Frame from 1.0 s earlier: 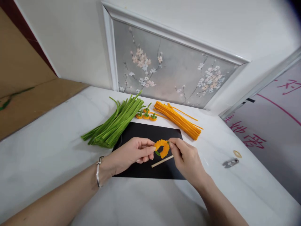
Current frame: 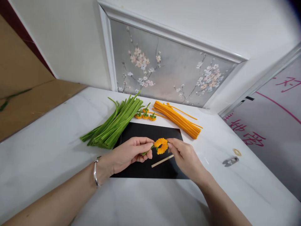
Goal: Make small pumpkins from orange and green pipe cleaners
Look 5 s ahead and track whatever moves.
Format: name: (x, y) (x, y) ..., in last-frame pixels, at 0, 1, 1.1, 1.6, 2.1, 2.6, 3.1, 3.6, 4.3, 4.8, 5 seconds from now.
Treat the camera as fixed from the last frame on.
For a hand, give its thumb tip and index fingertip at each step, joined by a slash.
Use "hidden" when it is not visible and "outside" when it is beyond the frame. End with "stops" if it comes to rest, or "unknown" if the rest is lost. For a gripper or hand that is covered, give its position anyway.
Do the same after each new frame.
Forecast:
left hand: (155, 146)/(156, 149) (153, 146)/(156, 147) (151, 138)/(154, 147) (157, 148)/(156, 154) (158, 154)/(159, 153) (159, 156)/(157, 158) (159, 154)/(157, 155) (157, 153)/(161, 142) (155, 152)/(163, 146) (158, 152)/(164, 145) (159, 148)/(165, 144)
right hand: (171, 144)/(164, 143) (172, 141)/(168, 144) (172, 141)/(168, 144) (162, 152)/(158, 137) (162, 150)/(158, 141) (169, 143)/(165, 146) (171, 141)/(167, 143) (168, 145)/(166, 150) stops

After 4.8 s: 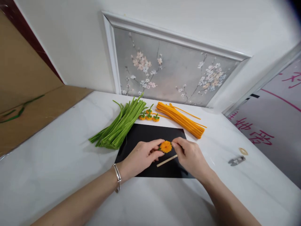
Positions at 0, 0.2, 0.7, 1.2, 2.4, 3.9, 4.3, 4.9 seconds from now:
left hand: (163, 151)/(168, 144) (164, 147)/(169, 144) (161, 145)/(162, 137) (165, 153)/(165, 141) (161, 158)/(164, 148) (164, 145)/(164, 144) (165, 148)/(165, 140) (162, 152)/(164, 144)
right hand: (175, 143)/(172, 147) (174, 144)/(171, 147) (168, 150)/(163, 139) (167, 150)/(162, 144) (174, 146)/(171, 149) (172, 145)/(168, 146) (170, 148)/(165, 144) (169, 147)/(165, 145)

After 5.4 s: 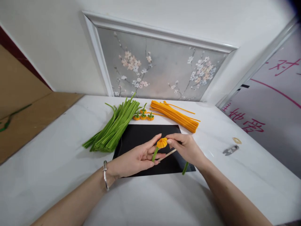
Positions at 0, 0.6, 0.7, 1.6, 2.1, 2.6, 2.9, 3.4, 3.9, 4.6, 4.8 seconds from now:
orange pipe cleaner pumpkin with long green stem: (162, 144) (156, 152) (155, 152) (155, 149) (154, 148) (156, 149) (154, 143) (156, 145) (153, 146) (156, 144) (154, 143)
left hand: (160, 164)/(162, 133) (157, 158)/(162, 146) (158, 157)/(162, 146) (159, 145)/(165, 144) (163, 154)/(168, 150) (163, 155)/(169, 144) (157, 146)/(162, 139) (159, 147)/(160, 138) (150, 146)/(151, 127) (159, 148)/(159, 141) (157, 146)/(157, 142)
right hand: (168, 140)/(163, 140) (160, 148)/(157, 151) (159, 147)/(158, 149) (161, 148)/(156, 151) (161, 147)/(156, 152) (162, 146)/(160, 150) (168, 144)/(165, 145) (169, 138)/(163, 137) (165, 146)/(157, 146) (170, 143)/(161, 139) (166, 146)/(161, 140)

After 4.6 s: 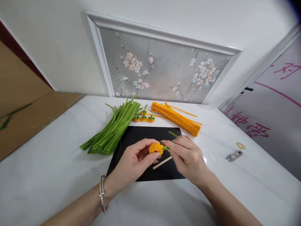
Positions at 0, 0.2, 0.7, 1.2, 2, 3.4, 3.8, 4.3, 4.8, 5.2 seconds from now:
orange pipe cleaner pumpkin with long green stem: (156, 149) (154, 147) (156, 150) (154, 152) (154, 150) (154, 153) (156, 152) (157, 156) (154, 156) (157, 153)
left hand: (159, 153)/(160, 145) (157, 151)/(158, 146) (161, 157)/(161, 141) (152, 143)/(157, 162) (151, 140)/(158, 145) (153, 151)/(157, 152) (150, 141)/(149, 142) (152, 144)/(151, 144) (151, 142)/(149, 144) (152, 146)/(151, 142)
right hand: (171, 147)/(161, 143) (166, 151)/(162, 145) (169, 148)/(164, 149) (170, 147)/(164, 145) (166, 152)/(161, 153) (166, 153)/(162, 153) (169, 151)/(164, 153) (169, 153)/(163, 155) (167, 153)/(162, 154) (167, 154)/(160, 153)

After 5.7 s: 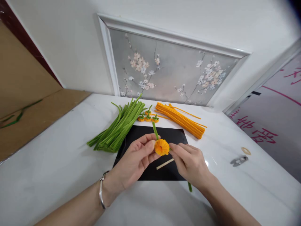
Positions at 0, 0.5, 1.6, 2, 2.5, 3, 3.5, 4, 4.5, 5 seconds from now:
orange pipe cleaner pumpkin with long green stem: (162, 148) (158, 142) (161, 151) (158, 149) (159, 151) (160, 151) (157, 153) (159, 152) (158, 149) (161, 151)
left hand: (156, 141)/(158, 138) (160, 146)/(155, 139) (156, 156)/(167, 139) (163, 149)/(164, 144) (162, 147)/(164, 147) (163, 151)/(165, 147) (162, 156)/(164, 153) (162, 150)/(156, 150) (160, 144)/(163, 144) (163, 150)/(168, 145)
right hand: (173, 150)/(167, 148) (168, 153)/(166, 156) (162, 157)/(161, 161) (160, 154)/(159, 147) (167, 150)/(161, 150) (170, 150)/(163, 151) (169, 153)/(160, 153) (171, 154)/(162, 155) (167, 159)/(157, 158) (172, 152)/(165, 154)

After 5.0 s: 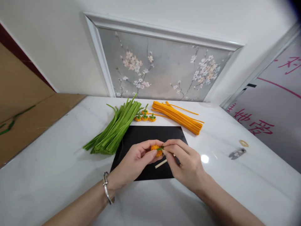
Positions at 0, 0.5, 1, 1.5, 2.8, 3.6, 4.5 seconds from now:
orange pipe cleaner pumpkin with long green stem: (157, 151) (156, 151) (155, 155) (154, 151) (157, 156) (154, 157) (155, 155)
left hand: (159, 150)/(165, 144) (162, 155)/(163, 148) (155, 150)/(154, 151) (160, 156)/(160, 151) (158, 150)/(162, 155) (155, 150)/(161, 153) (162, 159)/(167, 153)
right hand: (168, 151)/(162, 153) (170, 153)/(160, 154) (165, 160)/(157, 163) (168, 156)/(160, 158) (161, 155)/(160, 158) (162, 158)/(158, 163) (165, 153)/(159, 153)

